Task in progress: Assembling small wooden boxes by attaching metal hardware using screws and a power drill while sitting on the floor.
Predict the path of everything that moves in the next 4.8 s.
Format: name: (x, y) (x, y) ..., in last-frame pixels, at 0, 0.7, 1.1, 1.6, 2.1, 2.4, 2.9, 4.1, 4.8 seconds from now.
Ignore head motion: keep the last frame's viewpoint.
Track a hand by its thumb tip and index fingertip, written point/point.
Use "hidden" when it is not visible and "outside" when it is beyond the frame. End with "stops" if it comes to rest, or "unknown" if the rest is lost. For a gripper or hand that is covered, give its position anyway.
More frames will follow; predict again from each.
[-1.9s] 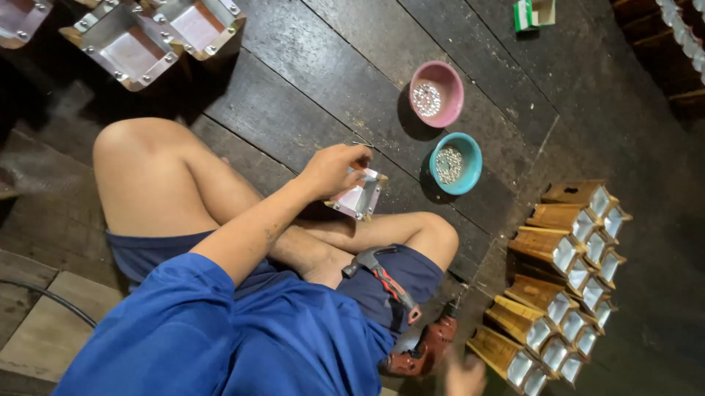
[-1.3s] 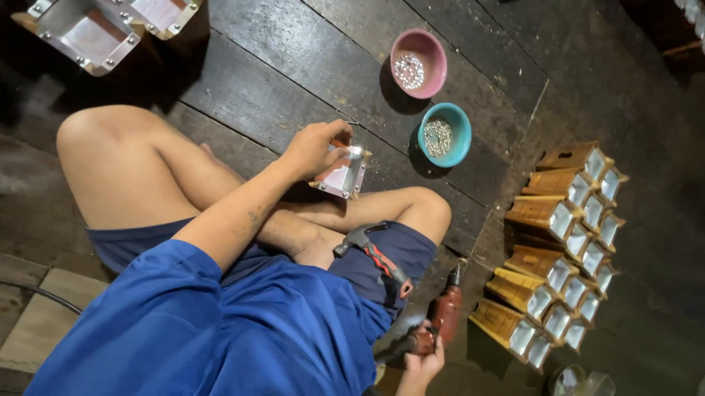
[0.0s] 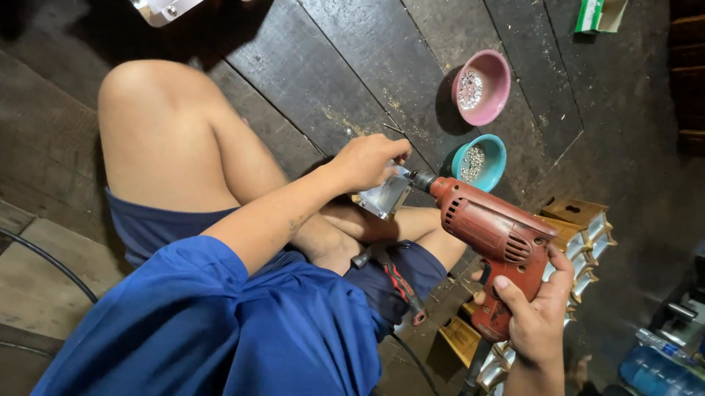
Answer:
red power drill: (496, 236) (491, 230) (485, 221) (487, 216) (488, 225) (480, 220) (477, 218) (474, 211) (553, 295)
left hand: (392, 172)/(399, 159) (392, 172)/(399, 159) (388, 172)/(400, 154) (389, 169)/(398, 151) (388, 172)/(398, 143) (385, 172)/(395, 145) stops
right hand: (502, 286)/(544, 244) (499, 281)/(539, 239) (494, 270)/(531, 224) (499, 268)/(536, 222) (494, 279)/(538, 237) (490, 273)/(532, 231) (488, 273)/(530, 230) (482, 261)/(524, 214) (550, 344)/(578, 320)

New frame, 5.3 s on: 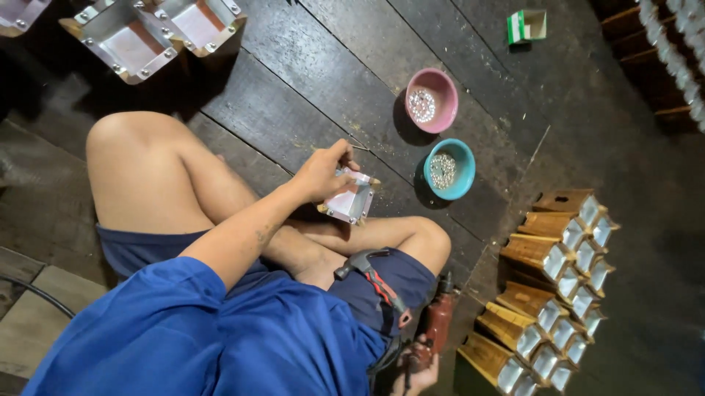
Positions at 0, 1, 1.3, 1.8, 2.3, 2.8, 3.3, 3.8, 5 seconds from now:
red power drill: (435, 323) (424, 325) stops
hammer with red and black handle: (377, 286) (377, 286) (377, 286) (377, 286) (377, 286) (377, 286) (377, 286) (408, 262) (393, 209)
small silver screw: hidden hidden hidden (402, 179) (371, 173) (368, 174) (367, 174) (364, 169) hidden
right hand: (436, 352)/(424, 335) (454, 179)/(449, 177) (465, 174)/(469, 177) (405, 179)/(409, 176) (375, 177)/(373, 175) (370, 174)/(370, 172) (377, 238)/(392, 229) (400, 268)/(411, 246) (381, 215)/(392, 198)

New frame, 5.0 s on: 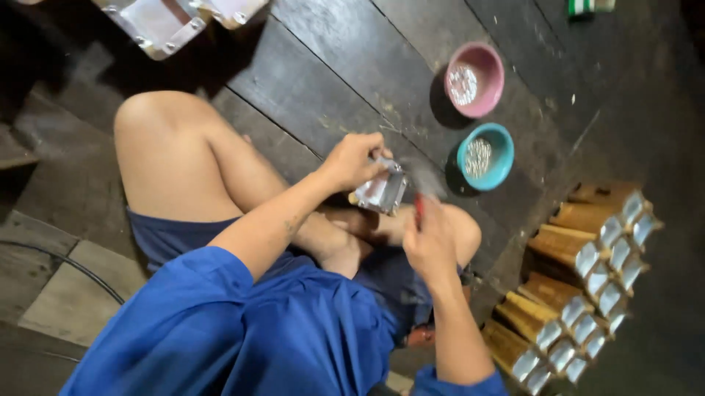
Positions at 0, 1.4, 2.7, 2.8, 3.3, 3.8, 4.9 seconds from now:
small wooden box with metal lining: (380, 188) (396, 181) stops
hammer with red and black handle: (420, 207) (410, 271) (410, 271) (410, 271) (410, 271) (410, 271) (419, 261)
small silver screw: hidden hidden (420, 157) (407, 157) (391, 152) stops
left hand: (383, 170)/(374, 159) (386, 159)/(395, 143) (388, 157)/(381, 151) (389, 157)/(381, 150) (390, 158)/(380, 149) (388, 159)/(378, 148) (384, 156)/(384, 145)
right hand: (408, 215)/(420, 197) (489, 162)/(490, 162) (426, 160)/(425, 151) (411, 163)/(410, 152) (399, 161)/(397, 156) (396, 156)/(396, 152) (413, 277)/(416, 260)

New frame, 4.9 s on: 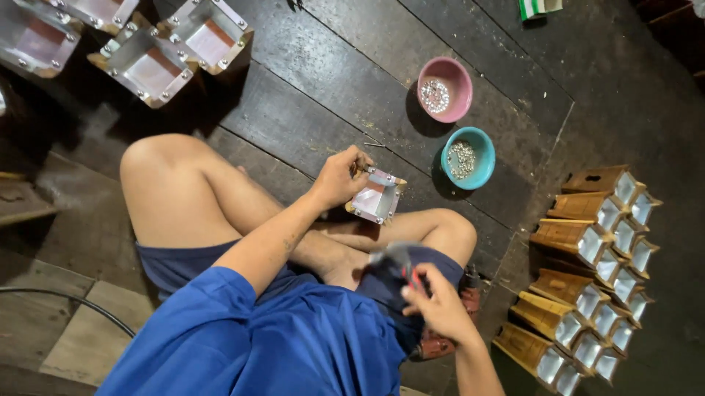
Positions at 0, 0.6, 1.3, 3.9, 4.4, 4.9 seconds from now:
small wooden box with metal lining: (376, 198) (370, 199) (373, 199) (372, 189) stops
hammer with red and black handle: (410, 276) (396, 205) (407, 210) (399, 286) stops
left hand: (363, 177)/(360, 167) (364, 177)/(355, 168) (364, 182)/(354, 170) (353, 169)/(364, 149) (361, 172)/(363, 153) (362, 161)/(369, 150)
right hand: (406, 293)/(408, 275) (391, 218)/(394, 191) (398, 218)/(403, 196) (501, 200)/(516, 191) (458, 174)/(462, 164) (389, 193)/(394, 180)

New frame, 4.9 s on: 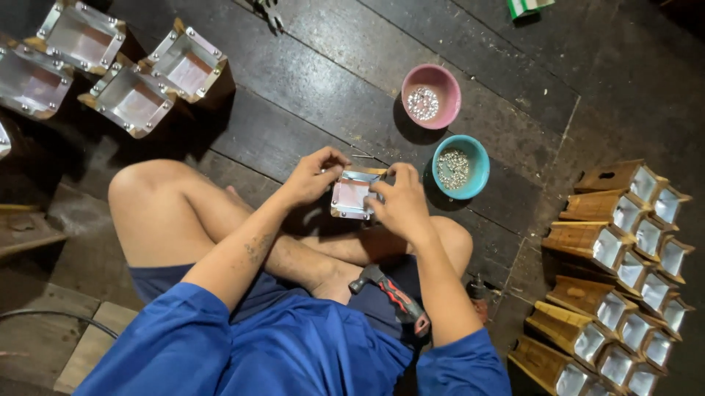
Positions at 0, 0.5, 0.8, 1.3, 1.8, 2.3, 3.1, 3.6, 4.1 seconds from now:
small metal strip: (378, 179) (351, 178) (350, 186) (357, 181) (355, 182) (359, 179) (361, 183) stops
left hand: (341, 171)/(347, 160) (342, 185)/(345, 165) (341, 185)/(346, 166) (338, 184)/(347, 168) (350, 186)/(354, 164) (350, 181)/(355, 169) (355, 185)/(358, 172) (362, 185)/(364, 171) (356, 183)/(359, 169)
right hand: (370, 202)/(374, 188) (357, 202)/(362, 195) (366, 200)/(365, 194) (375, 191)/(371, 183) (370, 177)/(367, 172) (367, 181)/(367, 174) (368, 188)/(371, 180) (401, 208)/(408, 193) (458, 371)/(465, 380)

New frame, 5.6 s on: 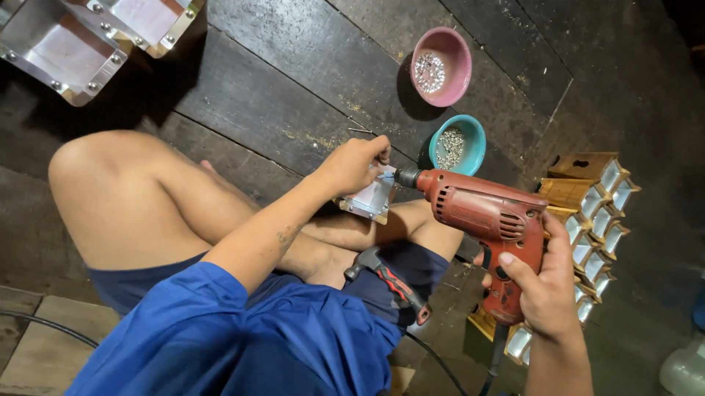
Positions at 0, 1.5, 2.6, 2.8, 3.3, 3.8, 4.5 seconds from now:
red power drill: (490, 218) (474, 193) (466, 205) (455, 202) (444, 200) stops
left hand: (373, 171)/(379, 157) (375, 170)/(374, 154) (371, 169)/(370, 148) stops
right hand: (507, 261)/(534, 207) (495, 245)/(523, 184) (504, 249)/(535, 188) (494, 244)/(523, 184) (486, 239)/(516, 181) stops

